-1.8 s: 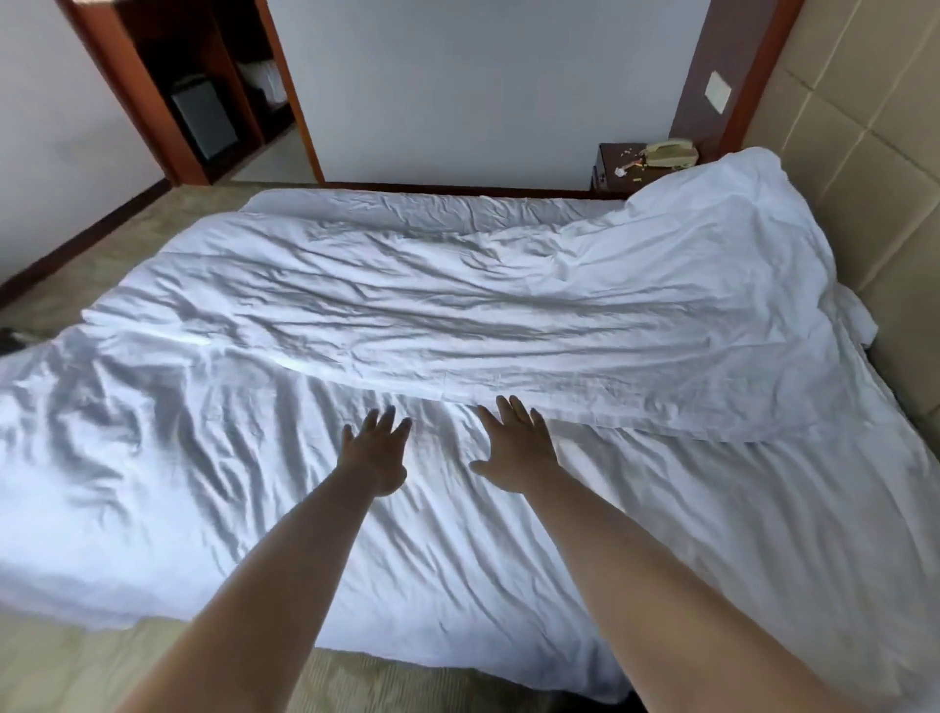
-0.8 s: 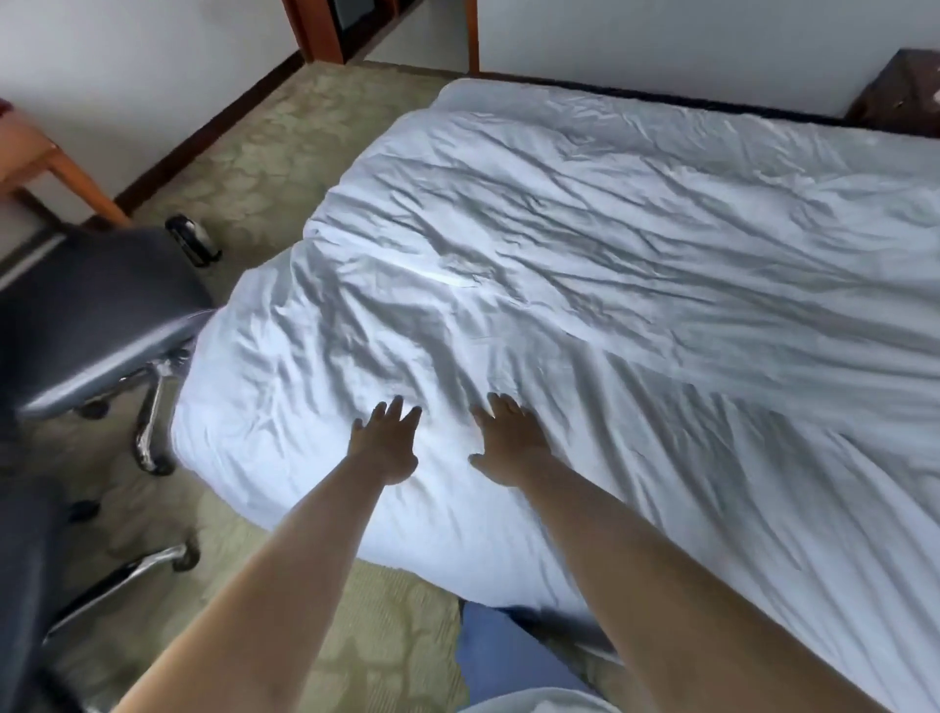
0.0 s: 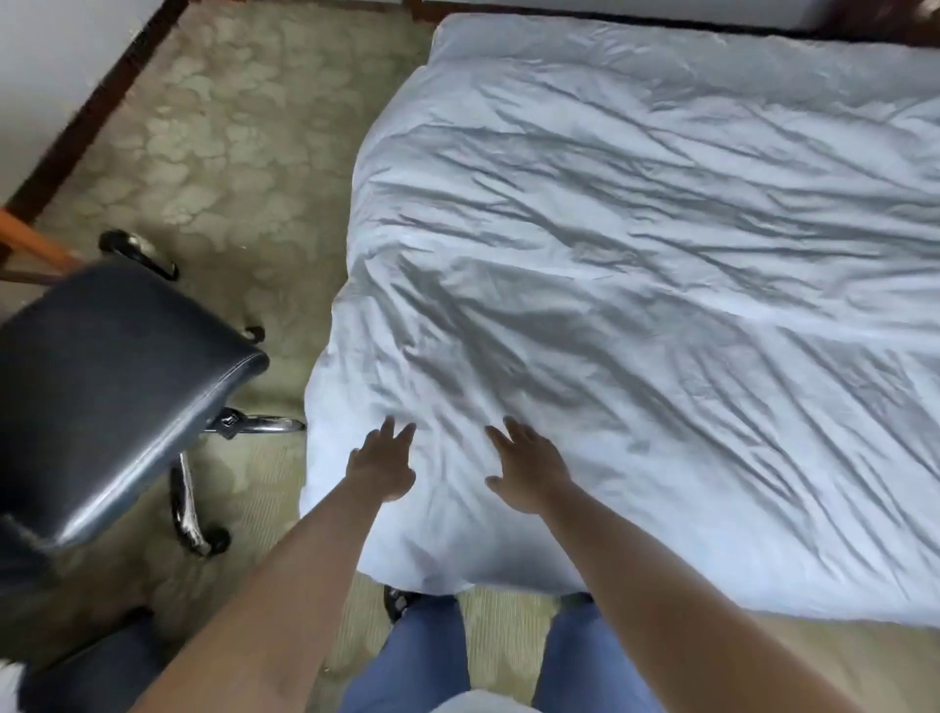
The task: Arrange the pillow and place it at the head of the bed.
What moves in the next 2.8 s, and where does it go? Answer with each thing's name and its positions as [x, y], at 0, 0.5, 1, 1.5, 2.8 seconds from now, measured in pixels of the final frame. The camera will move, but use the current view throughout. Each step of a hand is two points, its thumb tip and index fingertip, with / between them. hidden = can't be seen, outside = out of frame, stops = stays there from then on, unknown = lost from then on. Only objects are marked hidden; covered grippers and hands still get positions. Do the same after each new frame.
white duvet: [654, 316] [654, 316] [533, 372] [523, 379] [764, 611]
left hand: [405, 465]/[409, 418] [372, 477]/[330, 427] [360, 479]/[355, 475] [354, 534]/[364, 521] [416, 611]/[425, 599]
right hand: [486, 469]/[489, 418] [414, 517]/[422, 466] [389, 556]/[405, 501] [322, 586]/[392, 511] [388, 712]/[432, 619]

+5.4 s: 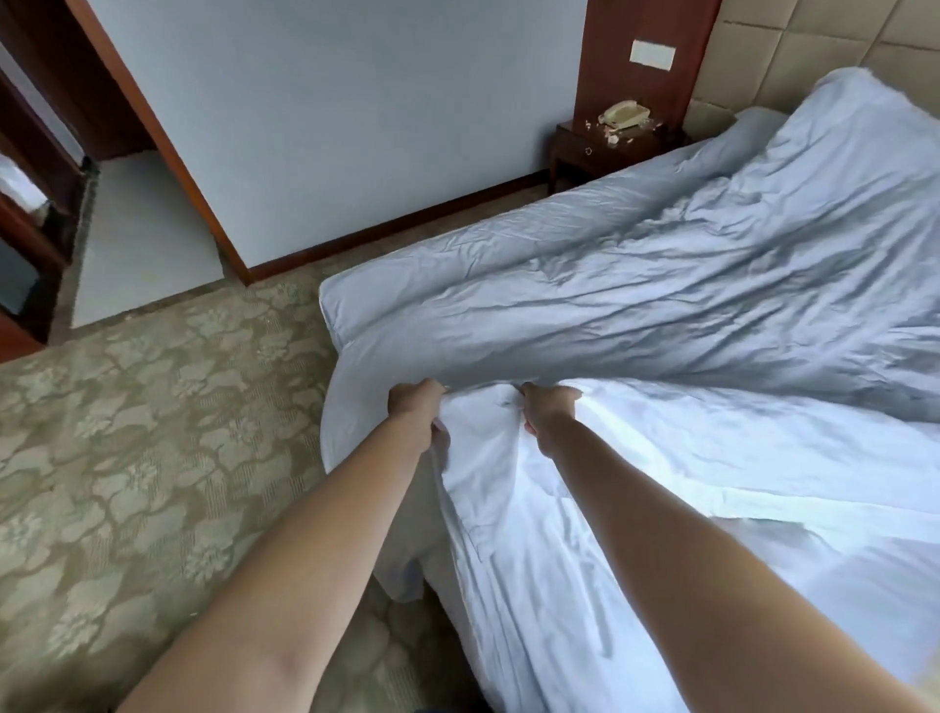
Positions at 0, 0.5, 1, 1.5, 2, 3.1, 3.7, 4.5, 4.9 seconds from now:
white duvet: [676, 382] [662, 339] [600, 318] [610, 333] [587, 357] [527, 368] [502, 345] [535, 356] [535, 356]
right hand: [519, 388]/[543, 396] [475, 306]/[520, 320] [369, 317]/[386, 316] [391, 306]/[404, 315] [381, 344]/[396, 334] [262, 392]/[281, 393] [215, 389]/[245, 372] [262, 376]/[305, 353] [299, 375]/[341, 358]

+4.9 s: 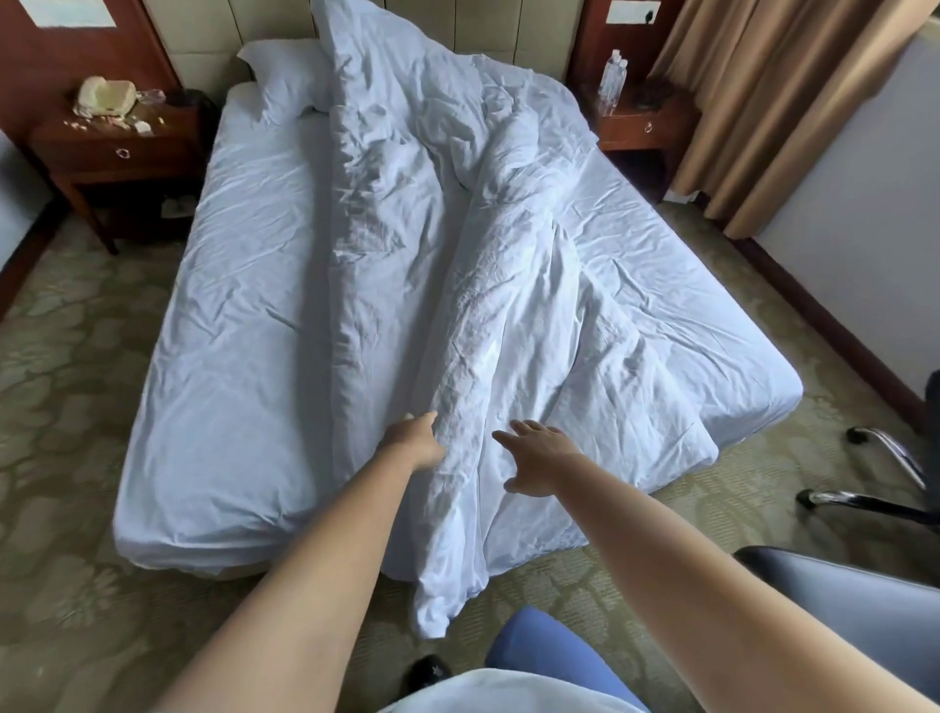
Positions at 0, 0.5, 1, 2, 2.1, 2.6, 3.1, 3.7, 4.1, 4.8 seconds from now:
white duvet: [492, 294] [492, 294] [504, 291] [459, 252] [455, 252] [465, 275] [473, 265] [479, 276] [482, 290] [482, 290]
left hand: [434, 446]/[431, 405] [484, 390]/[474, 351] [436, 374]/[440, 343] [326, 329]/[338, 311] [336, 308]/[345, 301] [326, 375]/[343, 333] [371, 364]/[385, 319] [337, 467]/[347, 448] [352, 461]/[370, 446] [424, 514]/[442, 502]
right hand: [506, 479]/[493, 424] [516, 412]/[510, 392] [481, 411]/[482, 404] [335, 359]/[361, 328] [321, 369]/[339, 345] [274, 423]/[328, 404] [406, 425]/[416, 396] [382, 520]/[379, 486] [403, 527]/[412, 487] [480, 583]/[484, 534]

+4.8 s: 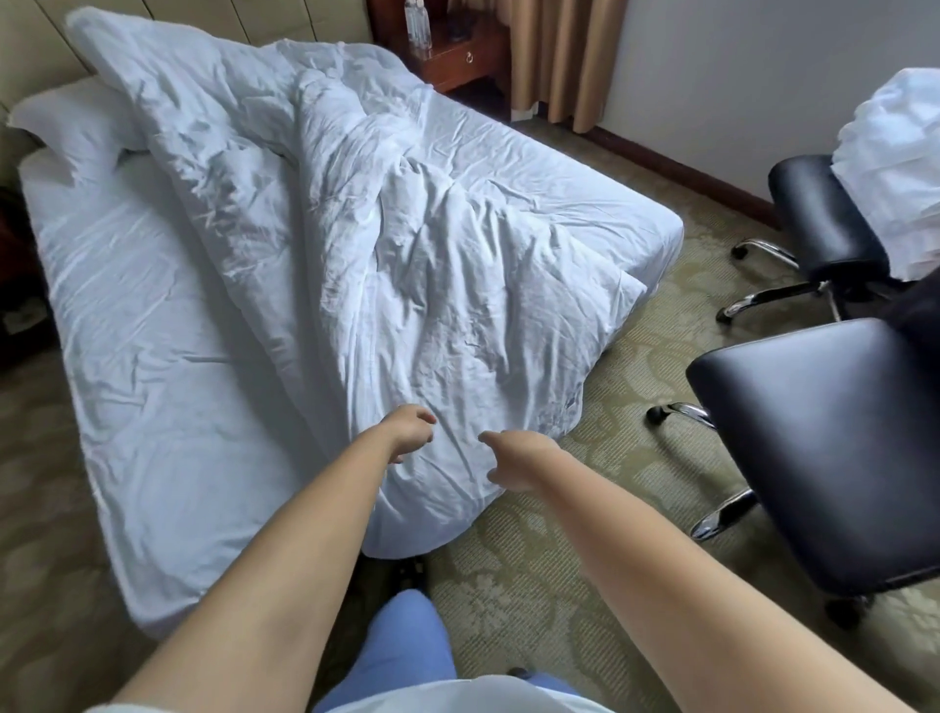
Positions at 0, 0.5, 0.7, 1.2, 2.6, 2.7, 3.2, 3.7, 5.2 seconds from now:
white duvet: [389, 250] [389, 250] [389, 250] [389, 250] [403, 284] [404, 290] [398, 298] [389, 216] [391, 246]
left hand: [424, 434]/[435, 422] [479, 388]/[490, 378] [518, 386]/[527, 378] [568, 404]/[567, 385] [531, 297]/[533, 272] [527, 302]/[527, 282] [522, 312]/[520, 303] [516, 225]/[520, 222] [546, 321]/[552, 321]
right hand: [496, 463]/[482, 428] [555, 401]/[539, 380] [584, 390]/[573, 372] [612, 364]/[615, 362] [592, 354]/[590, 348] [585, 364]/[587, 354] [563, 375]/[565, 374] [564, 202]/[565, 200] [643, 257]/[627, 253]

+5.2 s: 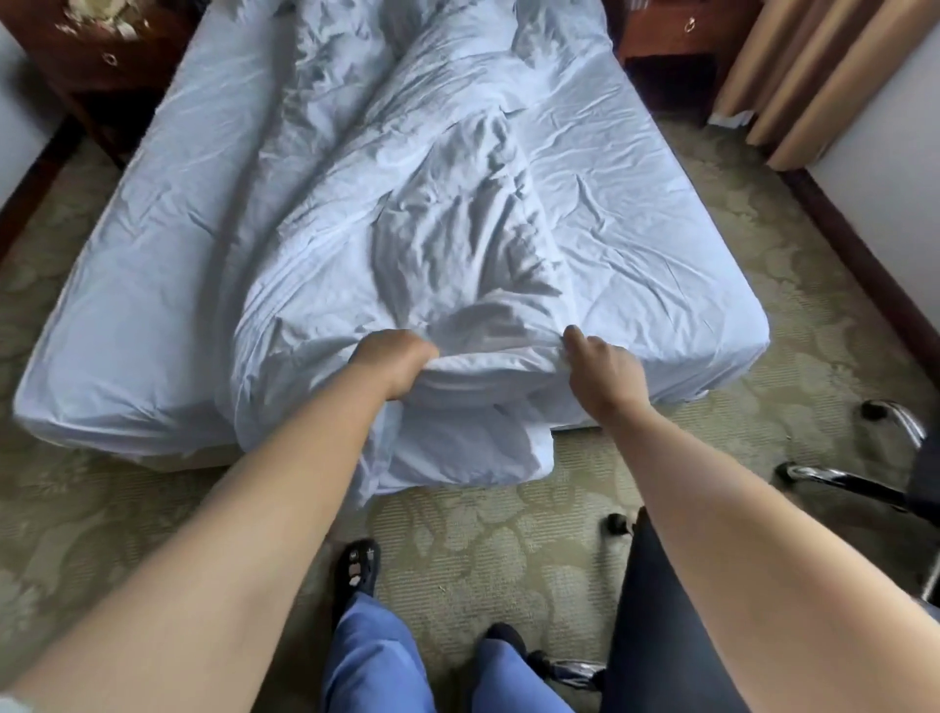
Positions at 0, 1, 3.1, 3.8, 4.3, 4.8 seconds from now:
white duvet: [411, 198] [412, 195] [417, 184] [417, 184] [417, 184] [400, 165]
left hand: [403, 366]/[422, 369] [413, 462]/[436, 427] [398, 450]/[441, 434] [259, 333]/[297, 313] [286, 279]/[294, 248] [305, 244]/[304, 236]
right hand: [585, 357]/[575, 341] [568, 398]/[558, 389] [531, 449]/[532, 458] [371, 325]/[389, 319] [334, 266]/[346, 270] [352, 215]/[362, 233]

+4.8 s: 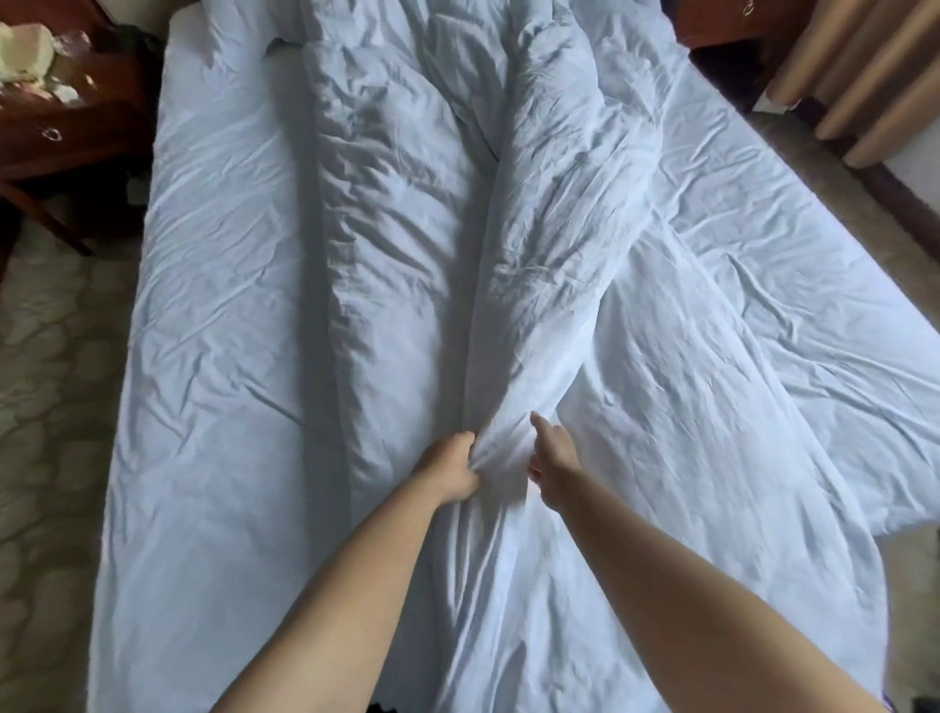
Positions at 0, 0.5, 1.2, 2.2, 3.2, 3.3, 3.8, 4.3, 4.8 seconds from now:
white duvet: [543, 301] [513, 249] [529, 298] [539, 270] [521, 335] [524, 342] [536, 333] [521, 348] [521, 348]
left hand: [477, 475]/[471, 461] [360, 469]/[372, 457] [401, 477]/[395, 417] [434, 443]/[467, 400] [346, 683]/[374, 628] outside/[369, 684] outside outside outside
right hand: [528, 416]/[533, 427] [362, 354]/[387, 326] [422, 568]/[439, 524] [539, 544]/[539, 508] outside outside outside outside outside

